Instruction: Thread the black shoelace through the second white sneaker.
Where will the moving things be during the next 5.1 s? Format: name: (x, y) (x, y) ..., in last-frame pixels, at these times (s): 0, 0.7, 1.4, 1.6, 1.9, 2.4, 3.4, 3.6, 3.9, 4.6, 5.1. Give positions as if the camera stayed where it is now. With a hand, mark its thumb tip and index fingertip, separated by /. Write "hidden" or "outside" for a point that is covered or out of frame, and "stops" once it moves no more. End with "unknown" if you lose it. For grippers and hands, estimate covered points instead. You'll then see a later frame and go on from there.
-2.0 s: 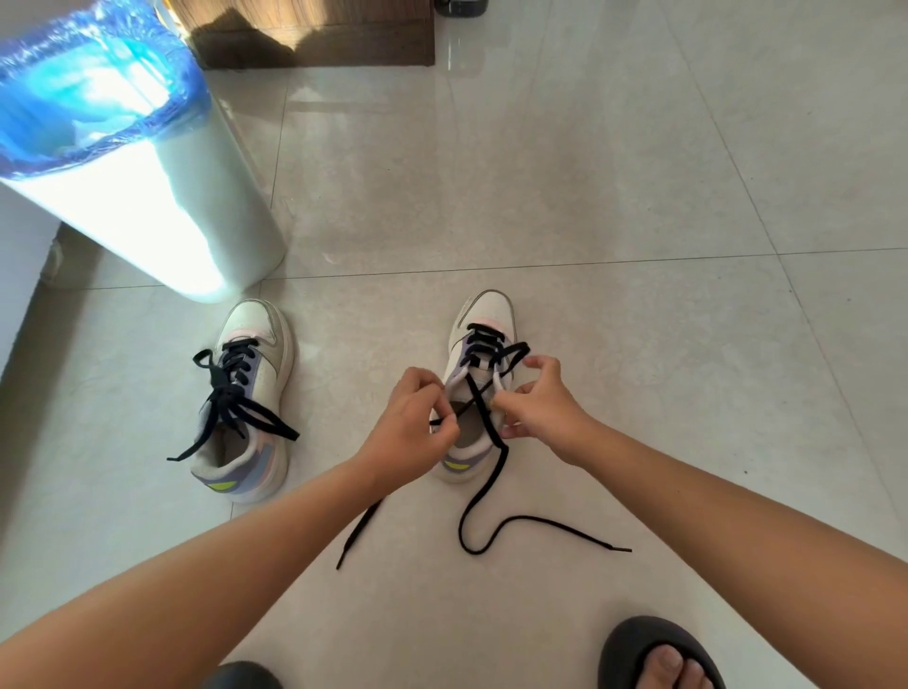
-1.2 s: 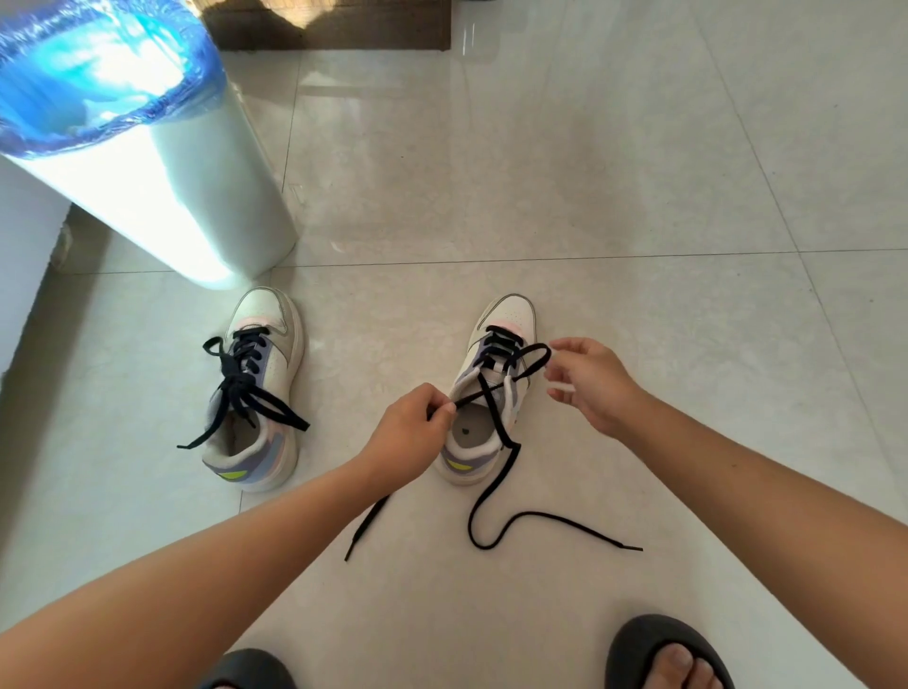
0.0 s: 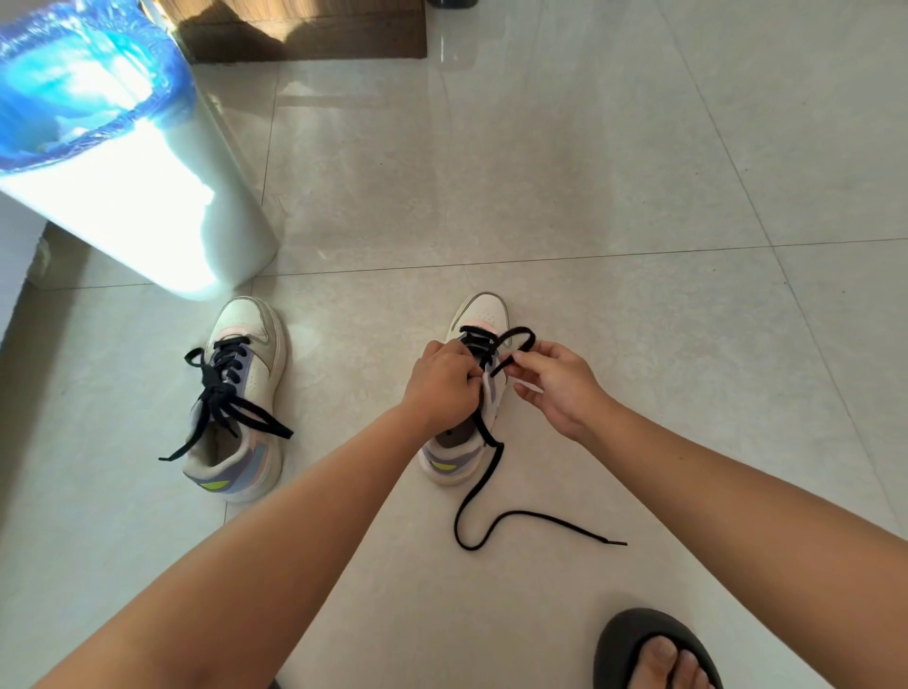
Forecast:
white sneaker: (471, 386) (470, 388) (475, 389) (474, 390) (471, 401) (467, 406) (468, 407) (469, 406) (473, 413) (465, 423) (465, 423)
black shoelace: (487, 384) (487, 385) (477, 397) (476, 399) (469, 400) (463, 390) (469, 387) (484, 391) (486, 399) (473, 389) (459, 371)
left hand: (468, 369)/(476, 376) (471, 375)/(471, 386) (396, 467)/(391, 475) (386, 468)/(380, 481) (368, 455)/(365, 469) (379, 359)/(368, 388) (456, 356)/(438, 374) (481, 377)/(466, 376) (484, 389)/(466, 386) (445, 369)/(426, 397) (401, 348)/(398, 372)
right hand: (512, 357)/(516, 349) (477, 402)/(510, 373) (506, 391)/(522, 384) (510, 388)/(520, 385) (492, 399)/(514, 393) (511, 404)/(510, 432) (482, 400)/(496, 386) (481, 412)/(502, 391) (492, 410)/(507, 400) (520, 355)/(515, 368) (468, 335)/(460, 336)

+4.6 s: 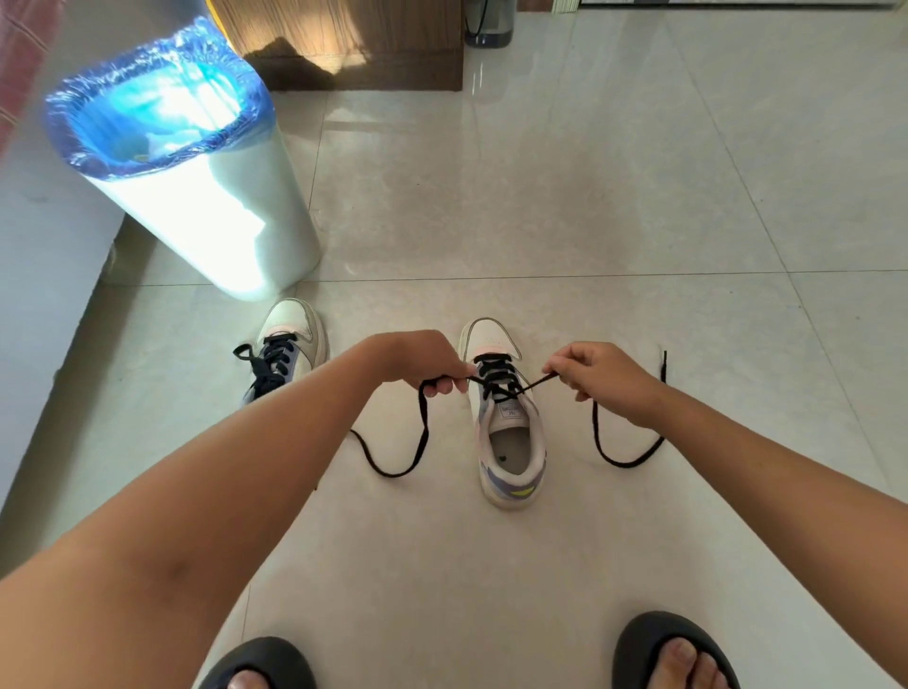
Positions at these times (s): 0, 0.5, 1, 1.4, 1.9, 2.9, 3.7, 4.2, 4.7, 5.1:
white sneaker: (502, 412) (502, 412) (502, 412) (502, 412) (509, 398) (510, 394) (488, 378) (491, 376) (482, 369) (479, 364)
black shoelace: (504, 389) (492, 371) (510, 361) (510, 372) (507, 371) (500, 368) (487, 368) (489, 361) (483, 367) (479, 363)
left hand: (478, 369)/(460, 394) (441, 347)/(437, 369) (298, 354)/(298, 374) (305, 407)/(309, 419) (480, 383)/(469, 381) (494, 431)/(491, 439) (463, 396)/(458, 415) (463, 395)/(459, 415) (458, 389)/(459, 415) (457, 352)/(455, 363)
right hand: (548, 360)/(544, 371) (501, 338)/(492, 340) (592, 344)/(575, 347) (507, 334)/(500, 319) (512, 389)/(510, 393) (514, 401)/(514, 400) (514, 416)/(518, 409) (488, 405)/(496, 404) (506, 464)/(522, 472) (477, 387)/(484, 393)

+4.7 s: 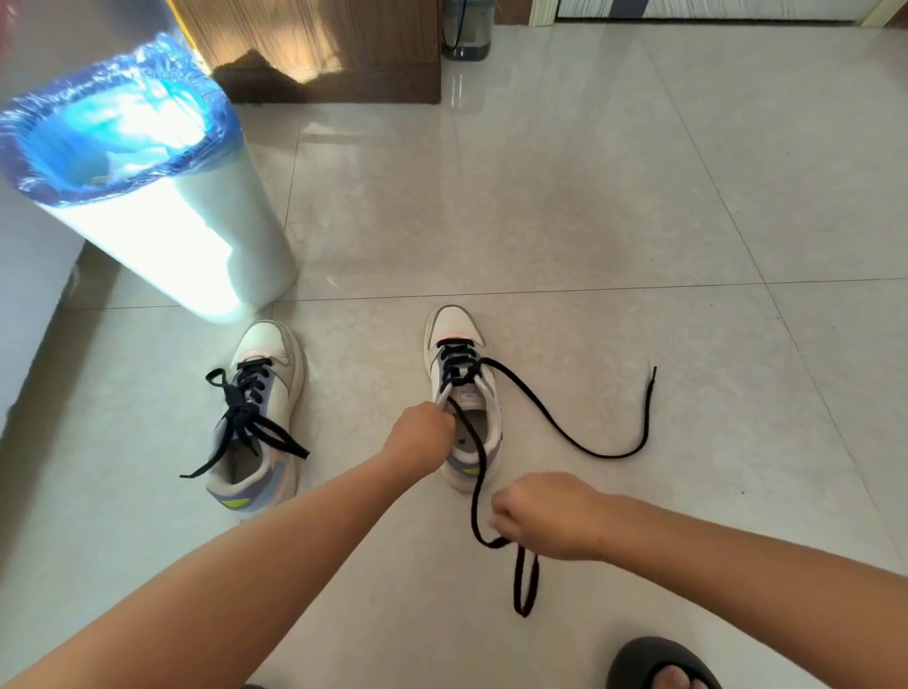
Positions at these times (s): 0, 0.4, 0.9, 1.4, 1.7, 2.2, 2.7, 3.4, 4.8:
white sneaker: (463, 398) (460, 397) (462, 400) (463, 400) (475, 409) (475, 407) (462, 410) (407, 398) (436, 400)
black shoelace: (465, 391) (461, 386) (476, 379) (466, 383) (477, 390) (474, 394) (466, 392) (408, 378) (456, 393)
left hand: (440, 413)/(442, 438) (438, 375)/(437, 386) (447, 384)/(453, 380) (446, 400)/(438, 395) (444, 402)/(445, 398) (453, 409)/(459, 376) (434, 413)/(430, 413) (377, 393)/(368, 395) (445, 405)/(455, 401)
right hand: (491, 492)/(507, 500) (459, 411)/(467, 417) (454, 416)/(464, 409) (465, 407)/(470, 408) (467, 424)/(475, 422) (479, 388)/(474, 369) (557, 378)/(575, 383) (722, 370)/(716, 371) (466, 379)/(477, 365)

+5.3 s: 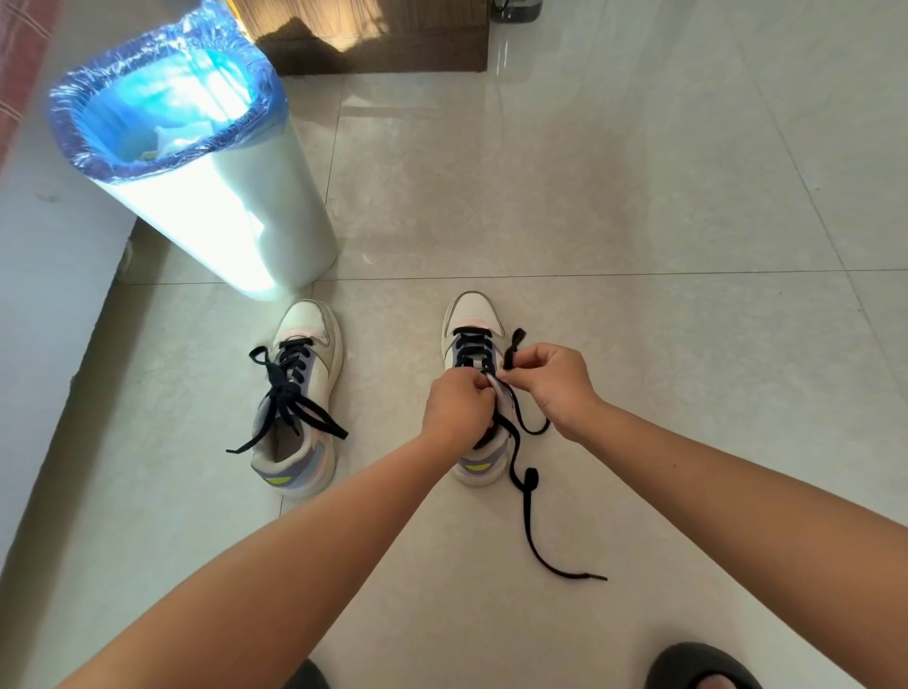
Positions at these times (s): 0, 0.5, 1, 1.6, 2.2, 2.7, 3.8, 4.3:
white sneaker: (477, 388) (481, 385) (484, 389) (492, 387) (493, 387) (490, 389) (512, 395) (512, 394)
black shoelace: (497, 381) (501, 380) (493, 386) (497, 389) (509, 373) (506, 379) (511, 407) (507, 408)
left hand: (479, 388)/(490, 398) (484, 379)/(481, 382) (456, 412)/(446, 415) (482, 396)/(465, 398) (493, 387)/(488, 385) (496, 389)/(484, 410) (472, 366)/(470, 375) (499, 334)/(504, 335)
right hand: (495, 375)/(505, 364) (503, 390)/(526, 370) (514, 395)/(526, 393) (528, 372)/(536, 389) (544, 339)/(550, 347) (561, 371)/(570, 360) (535, 392)/(545, 397) (533, 341)/(528, 347)

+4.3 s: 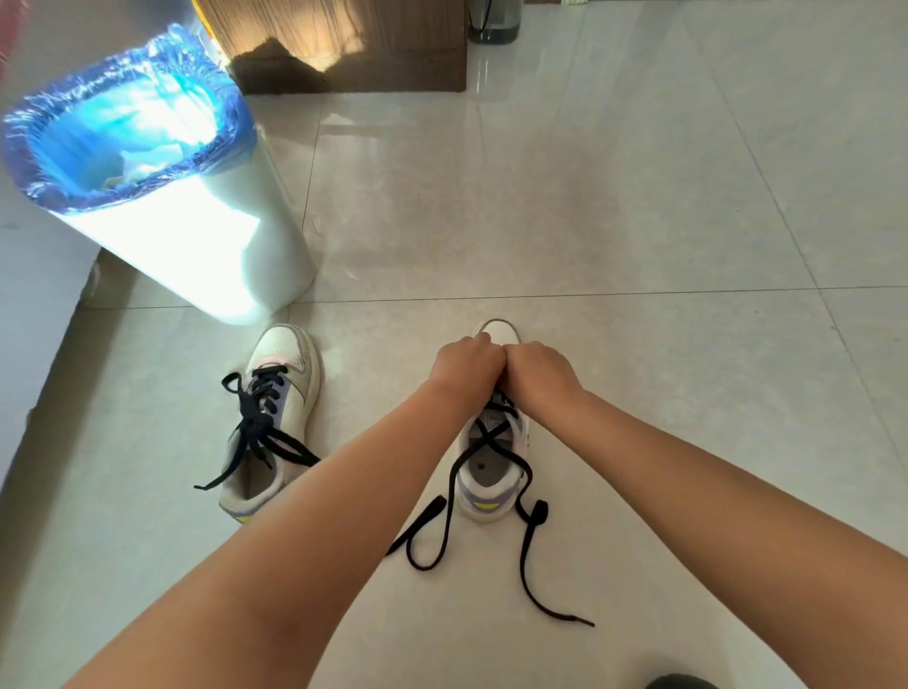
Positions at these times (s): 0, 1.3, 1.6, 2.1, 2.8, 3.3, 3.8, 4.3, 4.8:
white sneaker: (492, 419) (501, 448) (505, 452) (503, 452) (506, 438) (504, 451) stops
black shoelace: (488, 433) (498, 463) (505, 465) (503, 465) (509, 451) (502, 460) (507, 459) stops
left hand: (478, 358)/(484, 358) (474, 389)/(481, 384) (484, 393)/(468, 409) (492, 409)/(486, 419) (485, 394)/(481, 407) (503, 391)/(483, 410) (494, 393)/(484, 411) (493, 420)/(491, 418) (485, 412)/(486, 438)
right hand: (513, 365)/(509, 370) (514, 399)/(514, 396) (511, 401)/(527, 425) (506, 413)/(515, 431) (504, 393)/(511, 409) (518, 402)/(529, 429) (525, 400)/(533, 422) (519, 422)/(525, 435) (537, 422)/(541, 442)

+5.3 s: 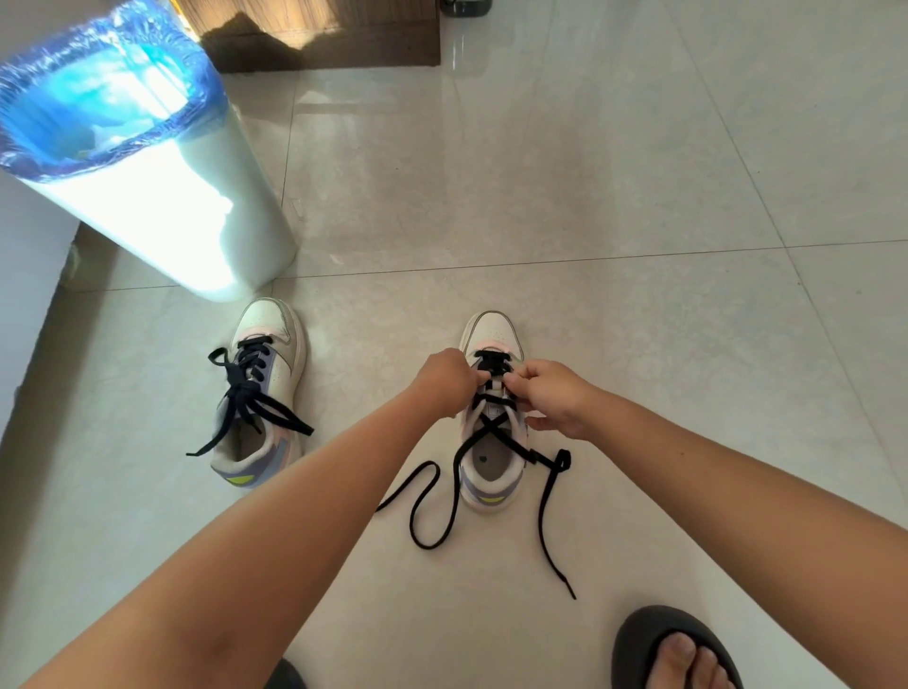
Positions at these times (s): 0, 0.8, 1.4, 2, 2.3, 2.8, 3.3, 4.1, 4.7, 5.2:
left hand: (483, 367)/(469, 387) (474, 369)/(476, 384) (470, 368)/(471, 381) (486, 383)/(470, 396) (464, 382)/(460, 406) (491, 367)/(471, 390) (469, 361)/(472, 388) (458, 393)/(448, 408) (505, 464)/(491, 486) (523, 421)/(456, 371)
right hand: (503, 375)/(510, 384) (516, 374)/(519, 375) (515, 375)/(517, 380) (492, 396)/(506, 414) (508, 391)/(517, 412) (486, 376)/(502, 392) (507, 379)/(509, 393) (500, 402)/(521, 408) (481, 417)/(483, 453) (505, 430)/(508, 458)

